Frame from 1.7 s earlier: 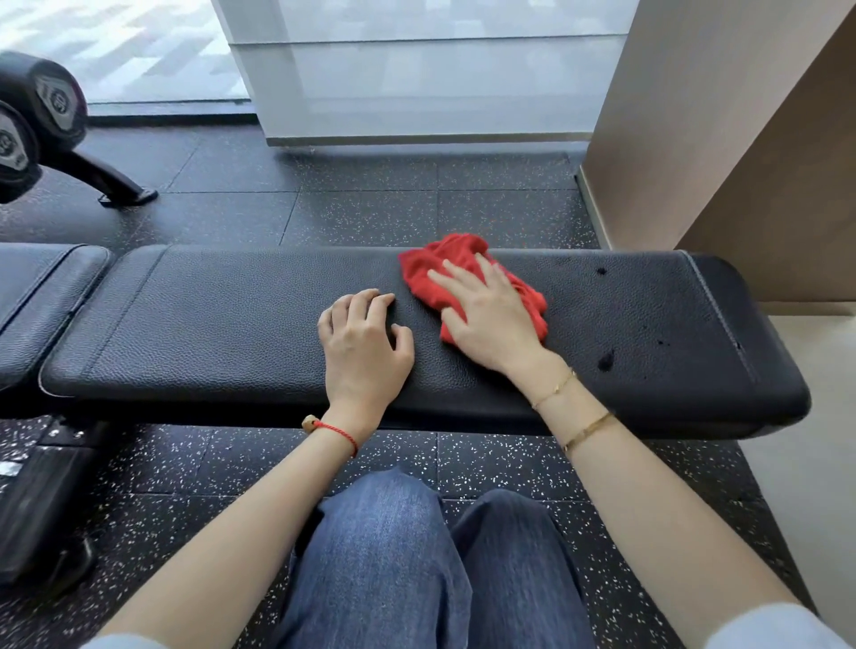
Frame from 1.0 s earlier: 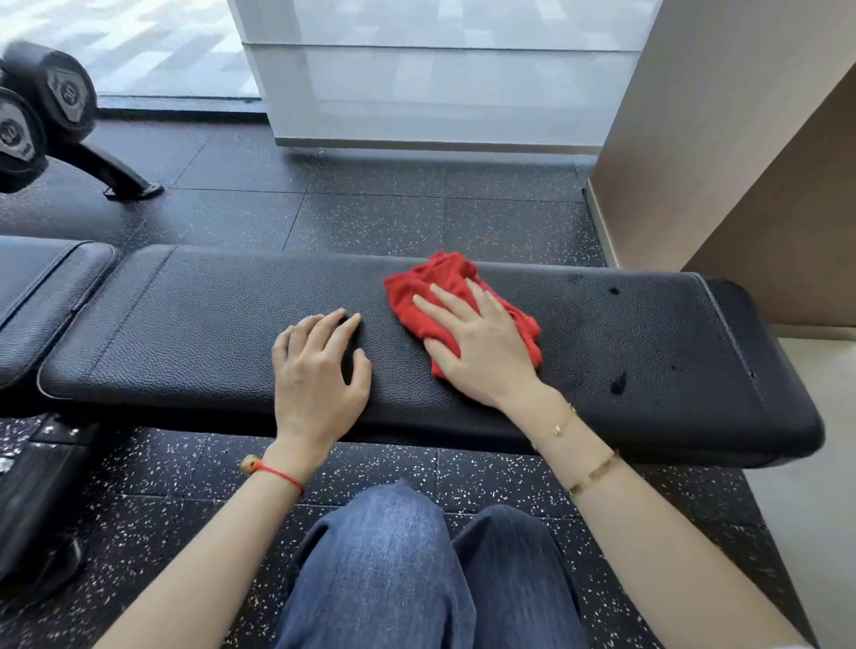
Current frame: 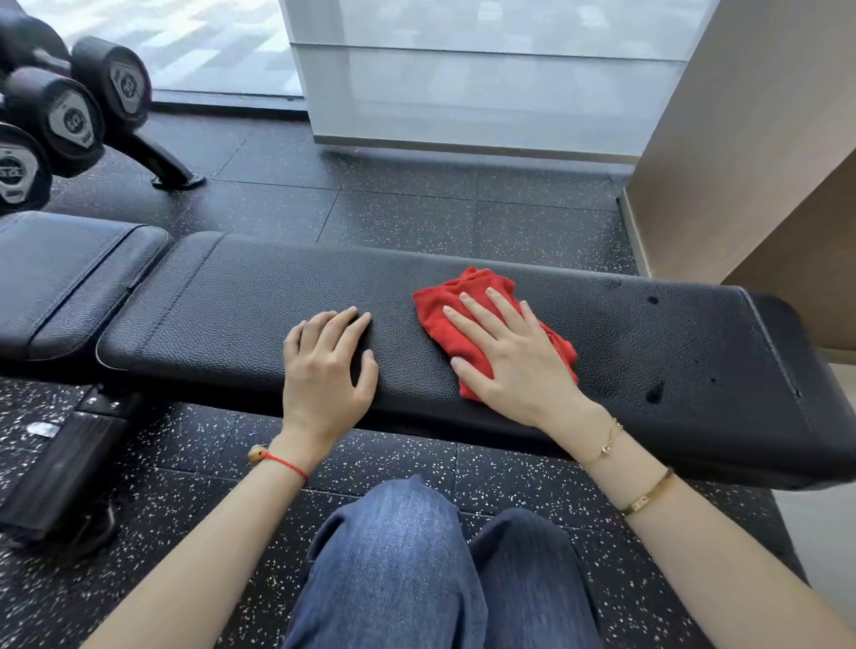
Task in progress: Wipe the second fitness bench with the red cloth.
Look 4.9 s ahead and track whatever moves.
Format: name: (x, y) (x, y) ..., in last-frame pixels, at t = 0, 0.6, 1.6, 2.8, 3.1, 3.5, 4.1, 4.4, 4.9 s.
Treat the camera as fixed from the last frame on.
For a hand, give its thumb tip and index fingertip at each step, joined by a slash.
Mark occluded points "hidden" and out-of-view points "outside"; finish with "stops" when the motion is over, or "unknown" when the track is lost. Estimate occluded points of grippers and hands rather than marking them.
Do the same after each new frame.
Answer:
red cloth: (490, 332) (517, 311) (522, 338) (584, 366) (690, 332) (605, 362) (688, 391) (805, 398) (735, 390)
left hand: (366, 350)/(360, 317) (365, 352)/(361, 318) (423, 340)/(426, 316) (476, 353)/(478, 330) (477, 353)/(477, 327) (474, 353)/(477, 328) (545, 357)/(546, 336) (556, 361)/(554, 338) (553, 364)/(553, 337)
right hand: (456, 361)/(451, 308) (488, 328)/(479, 286) (484, 360)/(475, 313) (549, 394)/(534, 344) (648, 331)/(651, 293) (572, 385)/(556, 338) (648, 405)/(642, 358) (756, 386)/(766, 350) (699, 393)/(695, 351)

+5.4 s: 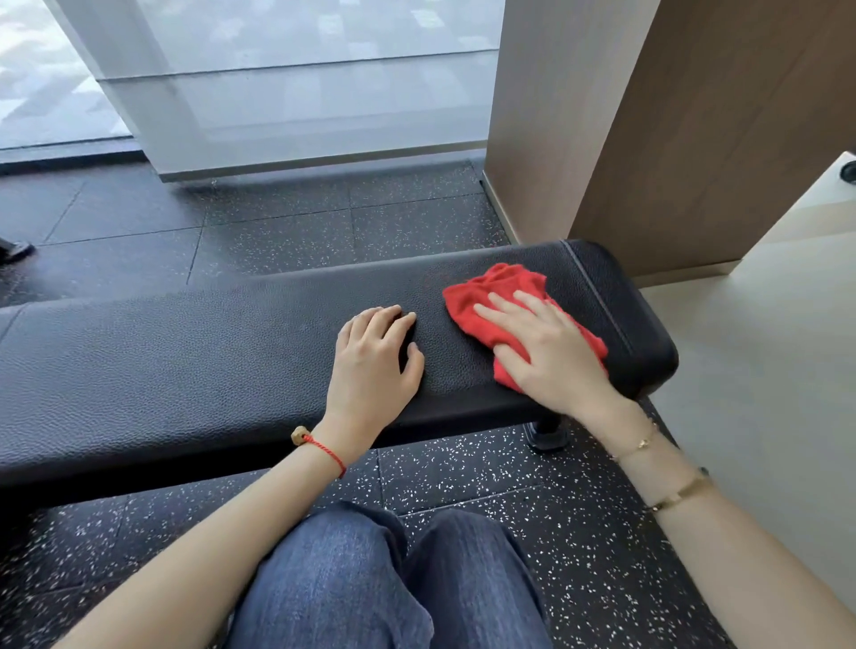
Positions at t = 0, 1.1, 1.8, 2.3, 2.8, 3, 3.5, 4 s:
red cloth: (519, 324) (512, 334) (512, 329) (470, 297) (479, 289) (387, 330) (516, 309) (605, 316)
left hand: (408, 347)/(405, 321) (383, 370)/(374, 336) (378, 367)/(362, 336) (320, 375)/(309, 346) stops
right hand: (499, 347)/(480, 309) (480, 355)/(470, 315) (482, 354)/(469, 315) (435, 316)/(423, 281) (444, 301)/(437, 269) (361, 361)/(338, 323) (477, 324)/(470, 286) (570, 314)/(573, 283)

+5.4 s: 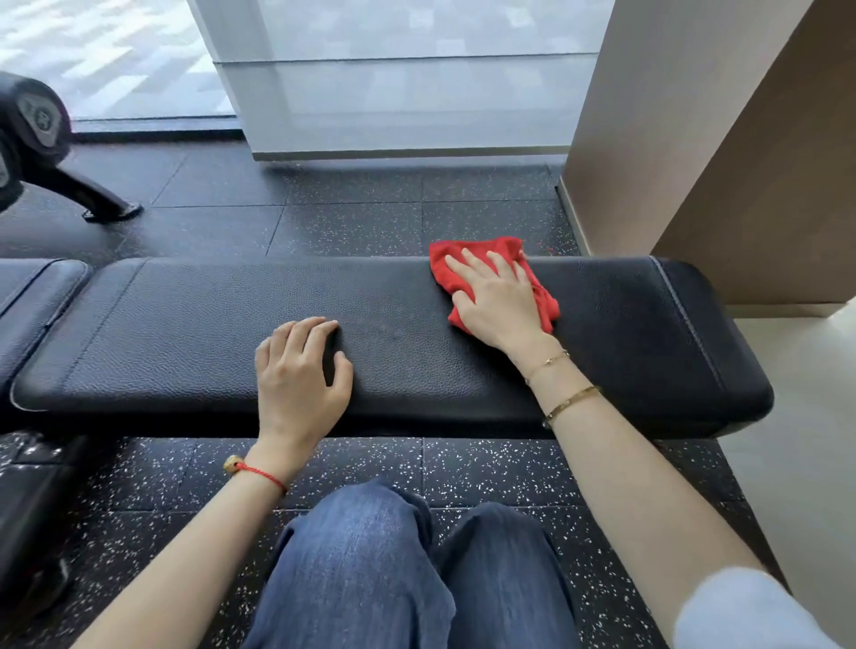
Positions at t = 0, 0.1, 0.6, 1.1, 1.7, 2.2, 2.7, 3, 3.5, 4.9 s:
red cloth: (491, 285) (444, 292) (456, 290) (478, 302) (471, 317) (401, 338) (542, 304) (609, 360) (660, 296) (473, 337)
left hand: (337, 354)/(329, 329) (334, 356)/(330, 328) (338, 356)/(329, 329) (339, 356)/(329, 331) (318, 348)/(309, 325) (311, 349)/(306, 325) (384, 343)/(377, 319) (442, 350)/(436, 326) (448, 354)/(437, 329) (353, 356)/(358, 335)
right hand: (457, 292)/(449, 258) (412, 306)/(400, 269) (420, 300)/(413, 263) (445, 315)/(437, 277) (444, 339)/(430, 298) (374, 371)/(352, 328) (501, 313)/(496, 274) (578, 375)/(569, 330) (618, 291)/(619, 259) (439, 346)/(422, 314)

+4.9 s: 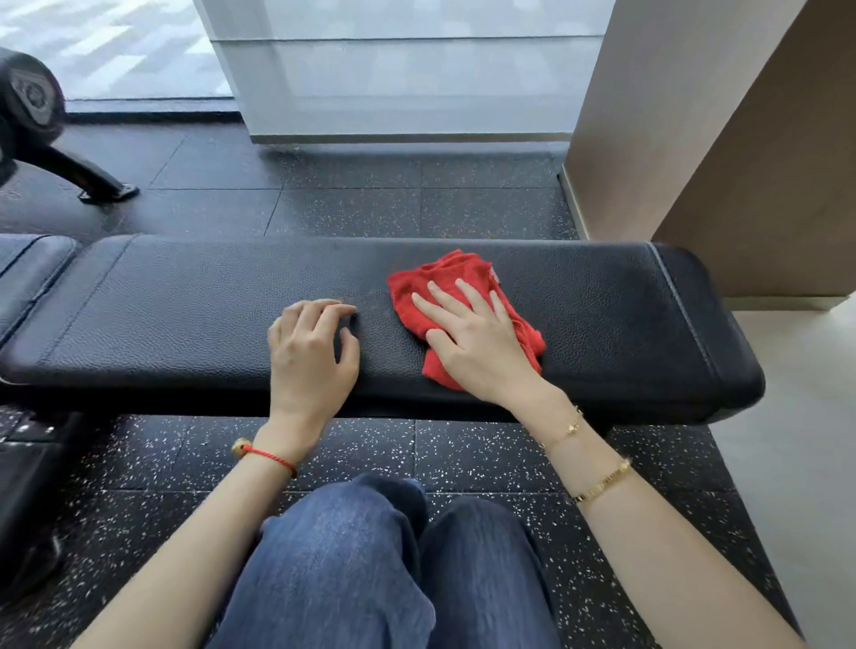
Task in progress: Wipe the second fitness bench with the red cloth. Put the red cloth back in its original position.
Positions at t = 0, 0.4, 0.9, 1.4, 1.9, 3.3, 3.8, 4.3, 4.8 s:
red cloth: (463, 318) (459, 324) (457, 324) (448, 288) hidden hidden hidden hidden hidden
left hand: (341, 336)/(346, 315) (347, 333)/(349, 315) (346, 335)/(349, 315) (322, 304)/(328, 290) outside unknown
right hand: (428, 327)/(411, 294) (469, 325)/(508, 290) (465, 321)/(489, 315) (447, 275)/(440, 271) unknown

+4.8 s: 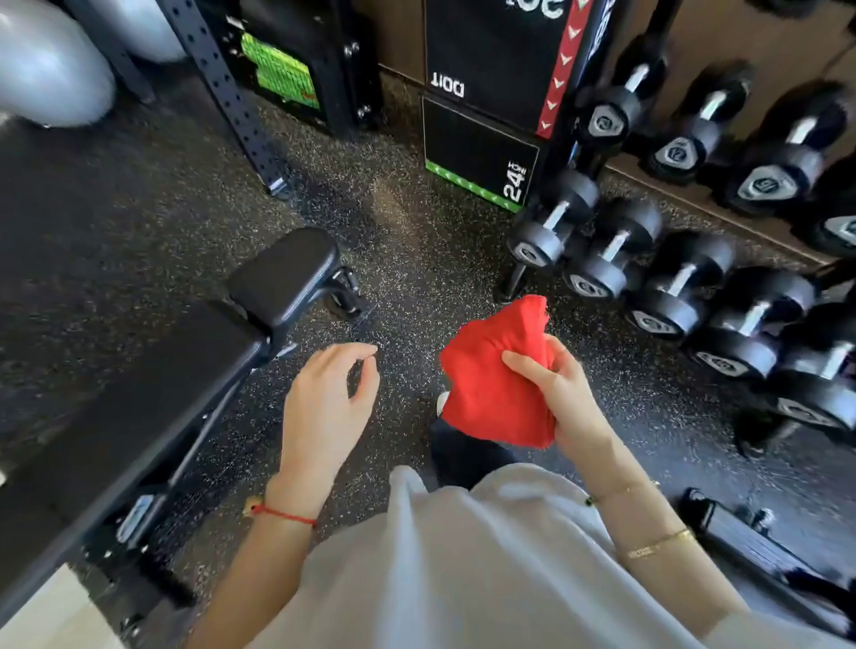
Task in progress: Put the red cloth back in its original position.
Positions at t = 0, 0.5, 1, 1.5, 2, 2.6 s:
red cloth: (499, 375) (469, 151) (419, 29) outside outside outside
left hand: (365, 366)/(373, 354) (367, 157)/(371, 148) (339, 26)/(343, 22) outside outside outside
right hand: (502, 356)/(513, 343) (470, 131)/(478, 126) (420, 11)/(428, 12) outside outside outside

